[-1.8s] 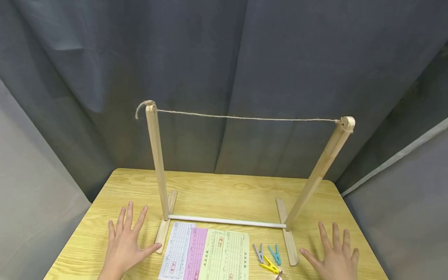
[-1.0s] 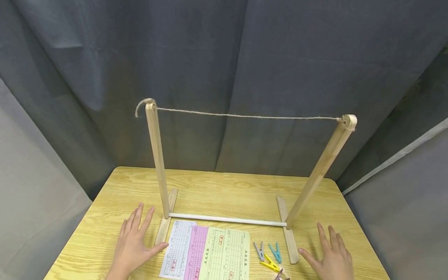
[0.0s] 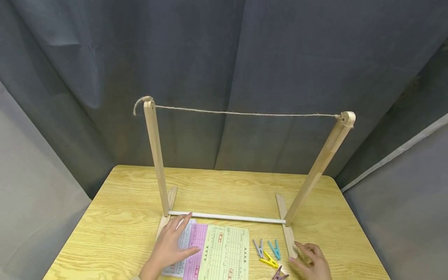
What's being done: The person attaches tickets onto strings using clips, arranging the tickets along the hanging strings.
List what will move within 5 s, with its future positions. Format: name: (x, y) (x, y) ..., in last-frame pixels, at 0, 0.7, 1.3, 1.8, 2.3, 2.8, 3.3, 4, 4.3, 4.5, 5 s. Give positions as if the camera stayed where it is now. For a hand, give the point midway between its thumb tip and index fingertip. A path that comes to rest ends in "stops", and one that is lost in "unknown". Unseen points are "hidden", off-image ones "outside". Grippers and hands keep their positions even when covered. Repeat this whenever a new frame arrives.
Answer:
pale green ticket: (236, 254) (236, 254) (236, 254) (236, 254) (236, 254) (236, 247) (236, 248) (232, 249) (227, 248) (224, 245) (220, 238)
maroon clothespin: (279, 274) (279, 274) (279, 274) (279, 274) hidden hidden hidden (284, 259) (287, 257) (286, 255) (285, 249)
left hand: (203, 228) (218, 232) (229, 229) (235, 230) (235, 233) (236, 234) (235, 235) (230, 236) (227, 234) (225, 230) (219, 223)
right hand: (297, 246) (289, 263) (285, 264) (284, 265) (283, 263) (287, 262) (290, 260) (297, 254) (294, 248) (293, 246) (292, 240)

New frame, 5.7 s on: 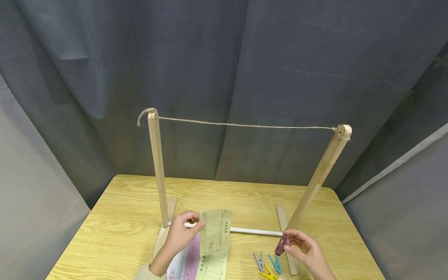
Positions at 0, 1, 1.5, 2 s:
pale green ticket: (215, 232) (207, 211) (205, 199) hidden
maroon clothespin: (281, 244) (276, 214) (270, 201) hidden
left hand: (211, 221) (203, 203) (198, 189) unknown
right hand: (288, 235) (284, 206) (279, 194) unknown

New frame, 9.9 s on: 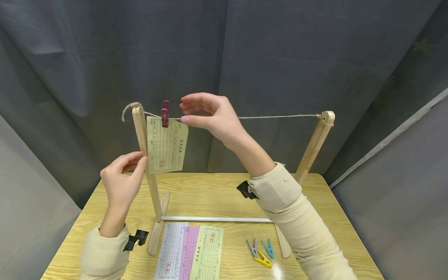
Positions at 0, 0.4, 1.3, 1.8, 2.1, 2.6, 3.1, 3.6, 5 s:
left hand: (154, 155) (162, 166) (188, 189) (199, 202) (202, 205) (208, 211) (211, 218) (212, 221) (212, 230)
right hand: (190, 112) (206, 131) (241, 172) (255, 186) (259, 191) (265, 200) (269, 209) (272, 216) (276, 241)

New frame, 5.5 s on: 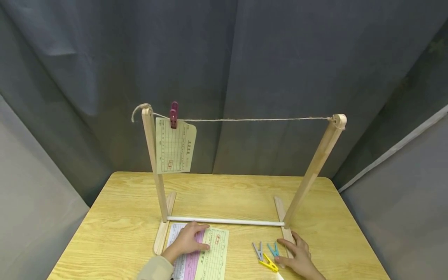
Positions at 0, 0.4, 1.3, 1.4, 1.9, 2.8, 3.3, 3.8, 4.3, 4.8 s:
pale green ticket: (213, 254) (213, 254) (213, 254) (214, 254) (213, 253) (212, 252) (213, 250) (214, 247) (215, 244) (217, 242)
turquoise clothespin: (274, 250) (274, 250) (277, 249) (277, 248) (279, 244) (284, 240) (284, 241) (285, 240) (283, 238) (283, 235)
right hand: (281, 245) (281, 247) (280, 244) (280, 243) (282, 239) (289, 236) (288, 233) (289, 230) (286, 228) (286, 225)

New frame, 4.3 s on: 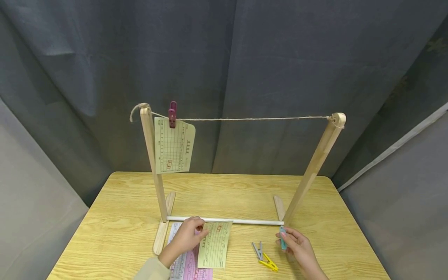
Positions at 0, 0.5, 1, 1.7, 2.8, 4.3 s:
pale green ticket: (214, 244) (216, 242) (218, 237) (221, 236) (220, 211) (212, 176)
turquoise clothespin: (283, 237) (282, 234) (282, 231) (280, 226) hidden (275, 186)
left hand: (213, 230) (216, 230) (217, 230) (218, 222) (213, 202) (203, 164)
right hand: (286, 227) (285, 224) (285, 222) (283, 218) unknown

